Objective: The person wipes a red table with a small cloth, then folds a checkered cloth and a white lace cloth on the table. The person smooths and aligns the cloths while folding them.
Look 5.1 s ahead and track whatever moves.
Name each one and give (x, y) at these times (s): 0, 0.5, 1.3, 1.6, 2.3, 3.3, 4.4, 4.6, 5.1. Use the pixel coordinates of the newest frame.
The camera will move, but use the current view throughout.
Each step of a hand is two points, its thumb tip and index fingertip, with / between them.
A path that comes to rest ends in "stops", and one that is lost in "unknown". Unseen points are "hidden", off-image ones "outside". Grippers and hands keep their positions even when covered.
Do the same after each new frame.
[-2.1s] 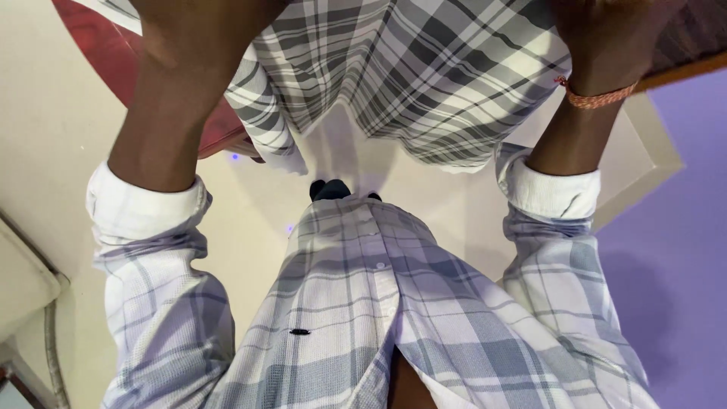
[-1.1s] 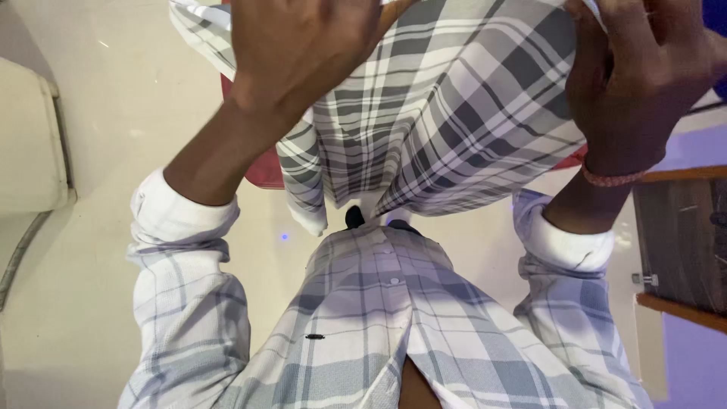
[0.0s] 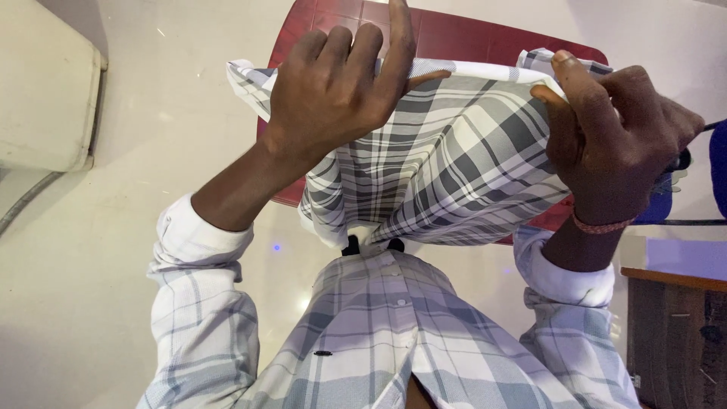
grey and white checkered cloth with lace trim: (437, 159) (432, 171) (451, 165) (446, 177) (471, 176) hidden (419, 105) stops
left hand: (422, 66)/outside (411, 94)/(448, 48) (405, 70)/(425, 52) (403, 77)/(413, 57) (453, 143)/(441, 114) unknown
right hand: (549, 98)/(563, 70) (548, 119)/(556, 88) (543, 107)/(527, 90) (537, 88)/(530, 72) (518, 148)/(526, 127) unknown

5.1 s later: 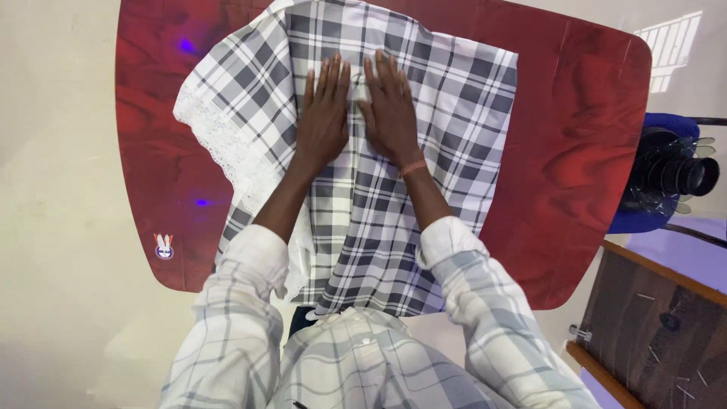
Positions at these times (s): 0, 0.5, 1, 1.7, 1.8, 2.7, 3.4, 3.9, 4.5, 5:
grey and white checkered cloth with lace trim: (358, 165) (368, 162) (378, 190) (376, 195) (377, 200) (306, 217) (293, 184) (277, 173) (283, 182) (282, 188)
left hand: (344, 108)/(344, 66) (284, 241)/(282, 200) (287, 233)/(299, 208) (266, 222)/(285, 203) (266, 220)/(283, 202) (157, 143)/(171, 140) (146, 135)/(171, 136) (154, 121)/(169, 125) (148, 107)/(171, 111) (118, 123)/(165, 126)
right hand: (359, 102)/(366, 62) (287, 247)/(294, 214) (288, 244)/(310, 226) (276, 245)/(286, 224) (277, 242)/(283, 223) (149, 189)/(157, 170) (144, 147)/(175, 151) (144, 150)/(172, 140) (145, 153)/(163, 127) (118, 147)/(159, 139)

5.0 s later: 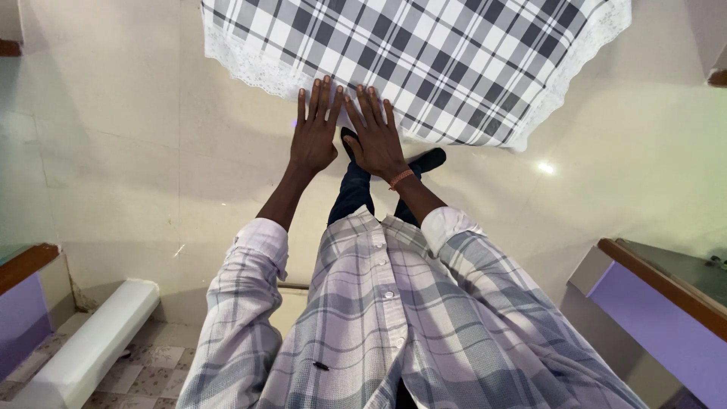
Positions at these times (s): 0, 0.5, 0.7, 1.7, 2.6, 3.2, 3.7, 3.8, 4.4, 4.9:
grey and white checkered cloth with lace trim: (415, 45) outside stops
left hand: (326, 132)/(339, 86) (423, 143)/(436, 102) (448, 157)/(471, 113) (722, 97)/outside outside outside outside outside outside outside
right hand: (346, 135)/(348, 97) (428, 144)/(446, 104) (457, 158)/(482, 115) outside outside outside outside outside outside outside

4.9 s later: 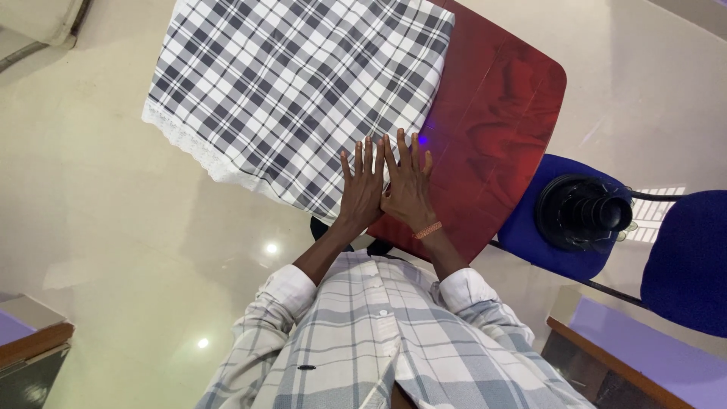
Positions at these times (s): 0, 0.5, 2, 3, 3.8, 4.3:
grey and white checkered cloth with lace trim: (298, 91) (303, 111) (306, 124) (317, 129) (313, 153) (330, 170)
left hand: (391, 187)/(378, 143) (380, 202)/(368, 166) (361, 229)/(367, 185) (323, 202)/(314, 165) (320, 230)/(341, 199) (324, 218)/(339, 202)
right hand: (385, 190)/(386, 138) (376, 207)/(375, 163) (400, 181)/(416, 158) (402, 167)/(446, 156) (340, 216)/(357, 183) (368, 204)/(390, 181)

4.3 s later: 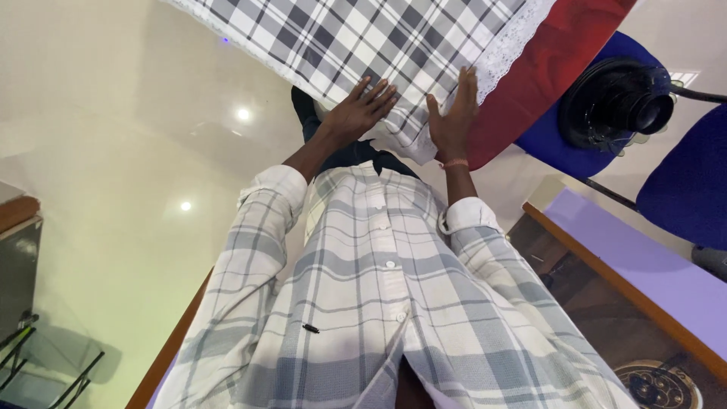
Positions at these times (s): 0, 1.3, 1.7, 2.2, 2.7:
grey and white checkered cloth with lace trim: (369, 45) (347, 16) (352, 8) stops
left hand: (374, 117)/(395, 96) (402, 102)/(402, 67) (408, 107)/(407, 69) (405, 107)/(407, 68) (517, 63)/outside
right hand: (429, 98)/(463, 67) outside outside outside outside

